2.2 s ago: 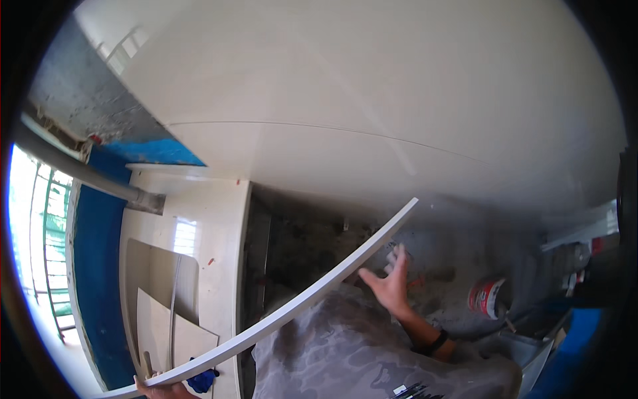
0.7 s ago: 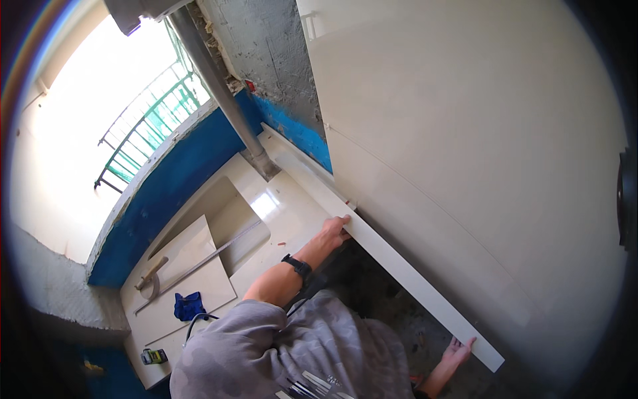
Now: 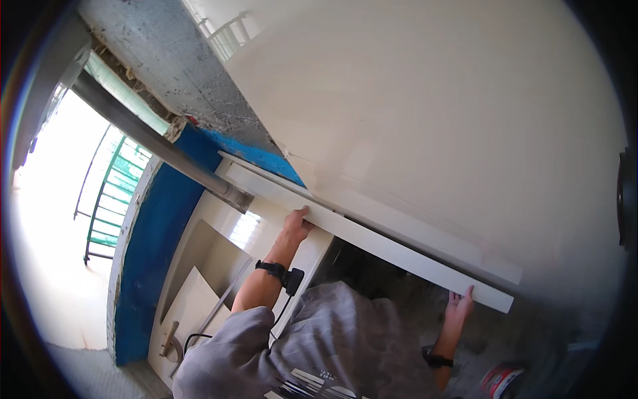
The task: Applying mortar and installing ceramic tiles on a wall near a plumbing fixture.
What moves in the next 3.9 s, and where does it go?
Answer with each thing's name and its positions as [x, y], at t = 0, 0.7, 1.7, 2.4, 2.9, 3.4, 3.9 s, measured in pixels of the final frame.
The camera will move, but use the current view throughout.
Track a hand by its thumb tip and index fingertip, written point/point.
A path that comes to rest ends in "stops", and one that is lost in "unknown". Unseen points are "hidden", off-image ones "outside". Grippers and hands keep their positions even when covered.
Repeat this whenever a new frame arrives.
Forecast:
long narrow white tile strip: [354, 234] [351, 230] [346, 227] [352, 232] [339, 230] stops
left hand: [307, 206]/[310, 206] [304, 204]/[307, 202] [301, 201]/[304, 198] [289, 196]/[294, 193] [287, 197]/[292, 194] [294, 198]/[297, 195] [295, 197]/[298, 196]
right hand: [473, 287]/[467, 282] [472, 281]/[466, 277] [468, 279]/[463, 275] [457, 277]/[452, 273] [456, 276]/[451, 272] unknown

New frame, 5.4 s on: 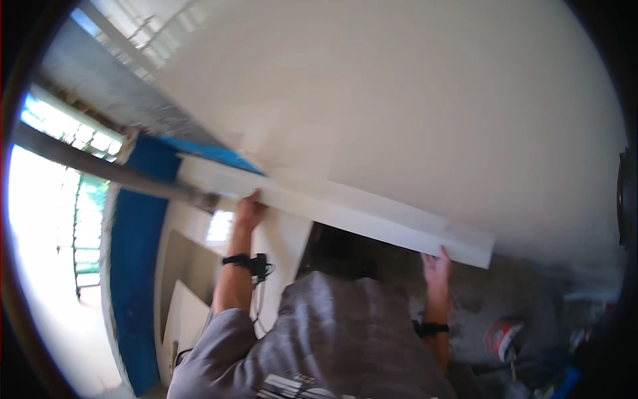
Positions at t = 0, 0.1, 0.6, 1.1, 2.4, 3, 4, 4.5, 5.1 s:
long narrow white tile strip: [321, 212] [324, 215] [334, 216] [321, 214] [314, 208] [312, 207] [313, 206] [313, 208] [330, 215]
left hand: [257, 189]/[260, 183] [254, 189]/[258, 183] [253, 188]/[257, 182] [256, 190]/[259, 185] [261, 190]/[266, 185] [260, 190]/[265, 185] [260, 189]/[264, 184] [263, 192]/[266, 187] [293, 207]/[293, 203]
right hand: [441, 245]/[436, 240] [438, 245]/[434, 240] [436, 246]/[435, 240] [440, 245]/[437, 240] [446, 243]/[440, 240] [446, 243]/[441, 240] [445, 243]/[439, 239] [448, 249]/[444, 246] [452, 254]/[445, 250]

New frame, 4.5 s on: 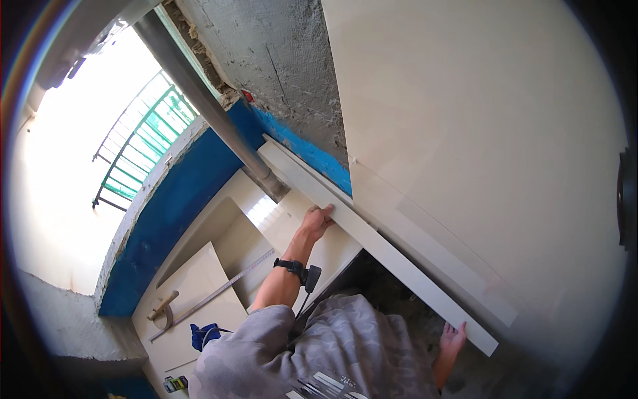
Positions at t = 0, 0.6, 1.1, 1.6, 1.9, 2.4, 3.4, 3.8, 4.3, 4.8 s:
long narrow white tile strip: [368, 238] [380, 251] [342, 284] [235, 309] [217, 334] [242, 320] [272, 287] stops
left hand: [332, 205]/[335, 202] [356, 229]/[357, 225] [319, 283]/[317, 274] [196, 311]/[199, 304] [184, 337]/[186, 335] [189, 352]/[194, 349] [284, 356]/[290, 352] outside unknown
right hand: [465, 322]/[463, 318] [466, 328]/[462, 323] [445, 323]/[439, 318] [395, 314]/[390, 309] [349, 299]/[344, 295] [289, 281]/[290, 282] [371, 376]/[372, 368] [390, 388]/[393, 387] outside outside

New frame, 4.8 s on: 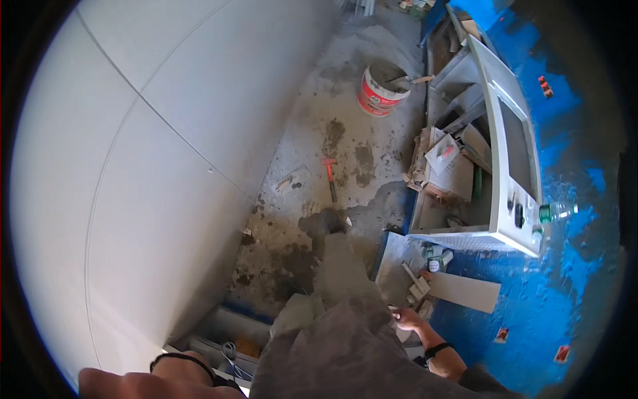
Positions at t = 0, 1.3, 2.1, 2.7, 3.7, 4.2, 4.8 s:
wooden-handled steel trowel: [410, 80] [428, 23] [416, 57] [371, 91] [196, 354] [111, 350] [98, 339]
left hand: outside [302, 293]/[294, 297] [303, 287]/[303, 299] [311, 255]/[296, 259] [223, 371]/[195, 371] outside outside
right hand: [392, 319]/[390, 314] [415, 101]/[417, 106] [395, 129]/[399, 129] [363, 181]/[356, 172] [239, 390]/[203, 388] outside outside

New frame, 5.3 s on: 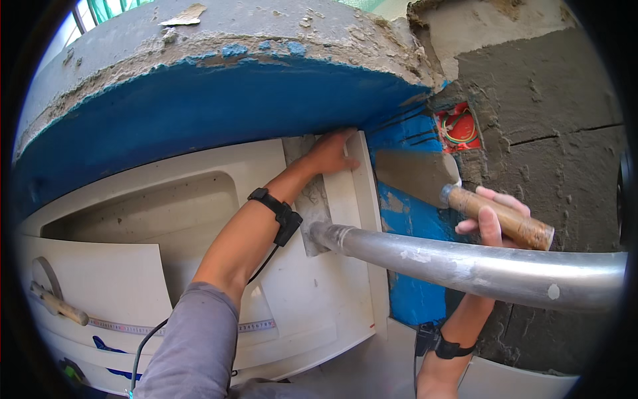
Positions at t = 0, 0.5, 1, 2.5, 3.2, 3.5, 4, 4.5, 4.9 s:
wooden-handled steel trowel: [454, 197] [445, 167] [435, 161] [431, 163] [437, 151] [438, 152] [451, 173] [446, 179] [443, 167]
right hand: [488, 203]/[493, 192] [479, 158]/[483, 150] [467, 145]/[473, 139] [462, 145]/[465, 143] [455, 132]/[458, 133] [457, 136]/[459, 140] [465, 159]/[468, 159] [462, 165]/[467, 165] [460, 154]/[463, 153]

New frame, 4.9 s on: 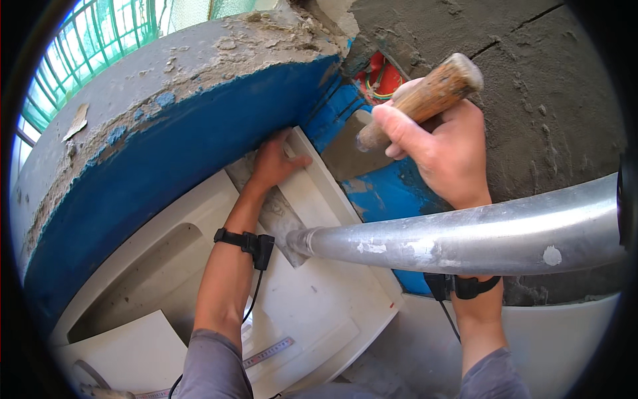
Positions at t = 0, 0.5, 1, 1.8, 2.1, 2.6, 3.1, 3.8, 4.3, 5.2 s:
wooden-handled steel trowel: [371, 137] [381, 123] [472, 174] [488, 396] outside outside [493, 385] [462, 335] [453, 326] [452, 319]
left hand: [309, 161]/[292, 130] [309, 159]/[292, 129] [301, 154]/[289, 134] [399, 307]/[383, 305] [401, 305]/[383, 299] [394, 302]/[381, 296] [393, 303]/[386, 295] stops
right hand: [383, 114]/[390, 111] [416, 99]/[417, 96] [550, 176]/[547, 157] outside/[511, 390] outside outside outside/[517, 388] [470, 339]/[481, 330] [464, 331]/[473, 320] [464, 317]/[472, 308]

